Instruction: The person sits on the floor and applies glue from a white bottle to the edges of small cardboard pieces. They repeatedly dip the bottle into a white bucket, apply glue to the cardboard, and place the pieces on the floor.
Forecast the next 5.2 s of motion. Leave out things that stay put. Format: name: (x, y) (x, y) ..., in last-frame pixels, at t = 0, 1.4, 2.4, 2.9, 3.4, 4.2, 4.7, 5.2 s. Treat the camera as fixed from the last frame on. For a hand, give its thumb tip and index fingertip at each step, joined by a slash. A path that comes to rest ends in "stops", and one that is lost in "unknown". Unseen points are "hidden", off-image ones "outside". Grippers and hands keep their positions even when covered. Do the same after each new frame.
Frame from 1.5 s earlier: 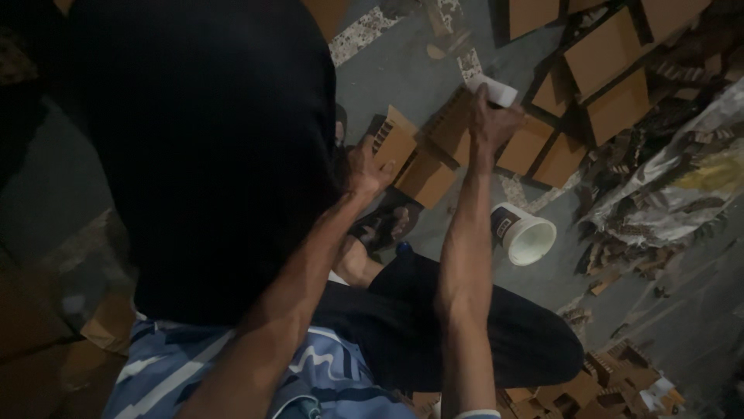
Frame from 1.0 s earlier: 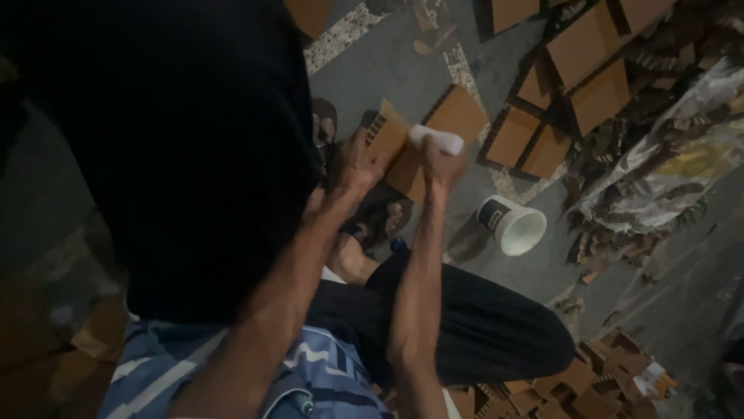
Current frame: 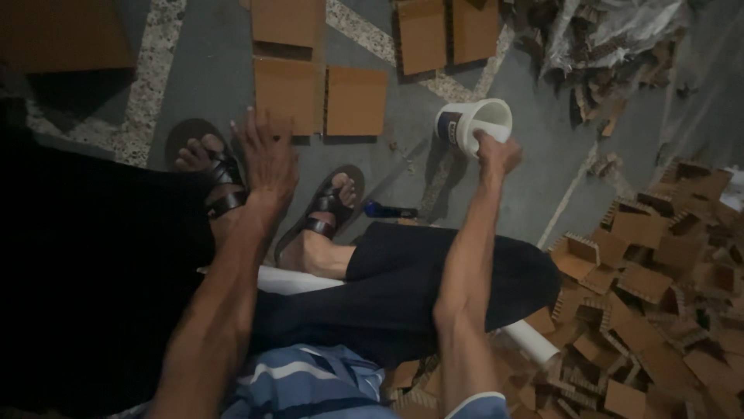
white cylindrical glue applicator: (491, 132) (350, 105) (349, 122) (349, 94) (385, 115) (425, 135) (442, 143) (543, 163)
three-panel brown cardboard piece: (308, 79) (308, 79) (308, 79) (308, 79) (308, 79) outside outside hidden
left hand: (296, 151)/(288, 118) (297, 142)/(302, 109) (295, 143)/(298, 107) (293, 147)/(301, 106) (282, 117)/(262, 103) outside outside outside
right hand: (479, 131)/(490, 138) (341, 101)/(355, 101) (338, 124)/(354, 119) (336, 90)/(350, 90) (383, 110)/(385, 113) (427, 134)/(424, 125) (439, 143)/(451, 131) (540, 160)/(544, 162)

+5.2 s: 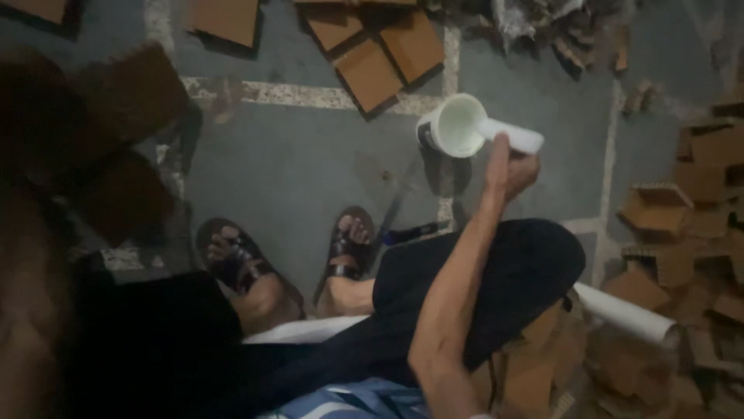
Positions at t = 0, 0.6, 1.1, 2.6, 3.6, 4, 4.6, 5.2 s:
white cylindrical glue applicator: (510, 136) (480, 120) (420, 157) (326, 144) (343, 173) (330, 221) (454, 128) (463, 149)
three-panel brown cardboard piece: (99, 134) (245, 156) (263, 165) (249, 156) (255, 155) (240, 147) (265, 175) (267, 172)
left hand: (96, 114)/(64, 73) (217, 165)/(196, 142) (224, 163)/(222, 153) (230, 160)/(239, 149) (238, 159)/(244, 142) (217, 154)/(235, 151) (219, 162)/(212, 166) (233, 151)/(215, 131)
right hand: (503, 135)/(513, 134) (477, 117)/(485, 122) (427, 153)/(423, 155) (315, 148)/(333, 145) (332, 175)/(343, 171) (324, 224)/(330, 221) (448, 128)/(455, 129) (467, 136)/(463, 146)

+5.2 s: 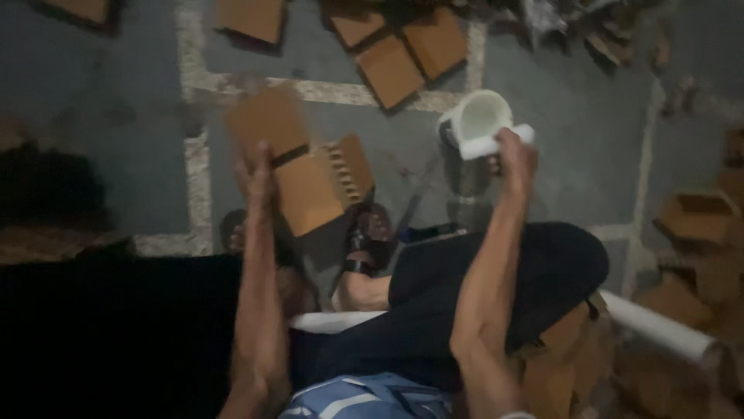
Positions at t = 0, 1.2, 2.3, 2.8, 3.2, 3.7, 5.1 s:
white cylindrical glue applicator: (496, 142) (404, 178) (425, 157) (430, 157) (432, 126) (390, 233) (523, 133)
three-panel brown cardboard piece: (300, 163) (338, 168) (341, 185) (345, 190) (346, 187) (314, 165) (304, 147)
left hand: (269, 142)/(252, 123) (316, 158)/(290, 118) (315, 162)/(310, 124) (318, 165)/(311, 126) (324, 166)/(317, 133) (278, 154)/(288, 126) (233, 142)/(257, 125)
right hand: (502, 128)/(497, 139) (389, 183)/(406, 174) (414, 166)/(428, 157) (413, 165)/(424, 154) (419, 137)/(434, 127) (382, 240)/(397, 234) (510, 137)/(515, 134)

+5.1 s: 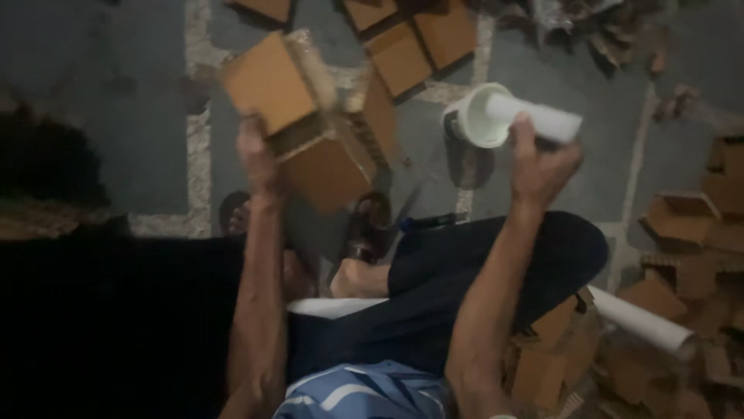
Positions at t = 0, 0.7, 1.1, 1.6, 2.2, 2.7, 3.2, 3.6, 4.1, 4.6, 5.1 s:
white cylindrical glue applicator: (535, 119) (513, 105) (494, 126) (384, 111) (395, 137) (381, 157) (374, 166) (529, 98) (515, 103) (406, 133) (318, 160)
three-panel brown cardboard piece: (316, 122) (286, 97) (315, 101) (314, 103) (314, 104) (315, 103) (315, 99) (287, 103) (291, 119) (299, 123) (294, 126)
left hand: (246, 112)/(269, 97) (261, 120)/(275, 105) (286, 124)/(298, 112) (313, 127)/(319, 115) (308, 127)/(318, 111) (307, 124)/(317, 109) (303, 119)/(316, 105) (263, 142)/(257, 134) (281, 171)/(257, 182) (293, 172)/(269, 178) (286, 172)/(266, 176)
right hand: (522, 121)/(526, 120) (507, 107)/(516, 112) (498, 119)/(492, 121) (369, 113)/(391, 99) (386, 138)/(405, 133) (375, 154)/(387, 140) (372, 168)/(378, 156) (522, 96)/(528, 102) (507, 101)/(515, 110) (402, 133)/(416, 129) (309, 166)/(319, 159)

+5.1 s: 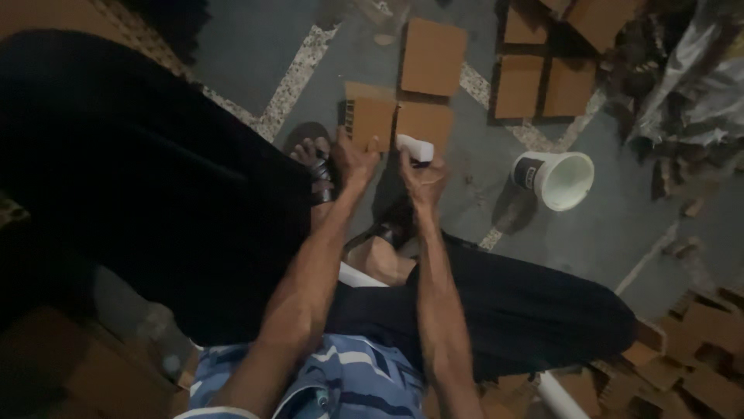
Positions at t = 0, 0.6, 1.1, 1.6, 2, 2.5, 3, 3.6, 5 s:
white cylindrical glue applicator: (415, 148) (418, 121) (537, 163) (577, 176) (602, 178) (458, 127) (439, 99) (438, 82) (449, 112)
three-panel brown cardboard piece: (407, 102) (407, 100) (424, 116) (427, 130) (426, 129) (416, 123) (413, 120) (414, 117) (421, 105)
left hand: (375, 139)/(350, 131) (375, 140)/(347, 127) (379, 148)/(352, 136) (382, 158)/(357, 147) (378, 161)/(356, 148) (381, 157)/(353, 143) (383, 158)/(360, 147) (381, 157)/(358, 142) (389, 175)/(392, 165)
right hand: (404, 149)/(414, 146) (409, 121)/(426, 118) (525, 159)/(534, 165) (562, 170)/(577, 183) (596, 176)/(596, 183) (449, 127)/(463, 133) (431, 94)/(443, 96) (428, 85)/(440, 85) (442, 108)/(454, 111)

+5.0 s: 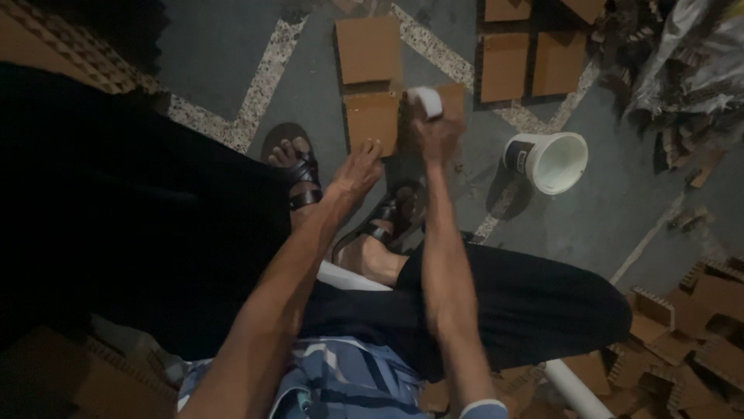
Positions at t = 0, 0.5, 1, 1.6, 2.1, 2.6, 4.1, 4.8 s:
white cylindrical glue applicator: (425, 101) (427, 149) (421, 99) (434, 121) (491, 160) (622, 235) (530, 172) (514, 136)
three-panel brown cardboard piece: (389, 99) (389, 98) (389, 98) (389, 98) (389, 98) (355, 53) outside outside
left hand: (368, 172)/(371, 161) (368, 165)/(374, 147) (372, 164)/(373, 148) (368, 163)/(372, 152) (382, 154)/(388, 141) (325, 99)/(333, 88) (365, 151)/(360, 144) (391, 170)/(389, 150)
right hand: (417, 97)/(431, 100) (417, 152)/(427, 149) (413, 96)/(427, 94) (425, 122)/(434, 123) (476, 158)/(482, 158) (609, 253)/(611, 234) (480, 144)/(483, 155) outside

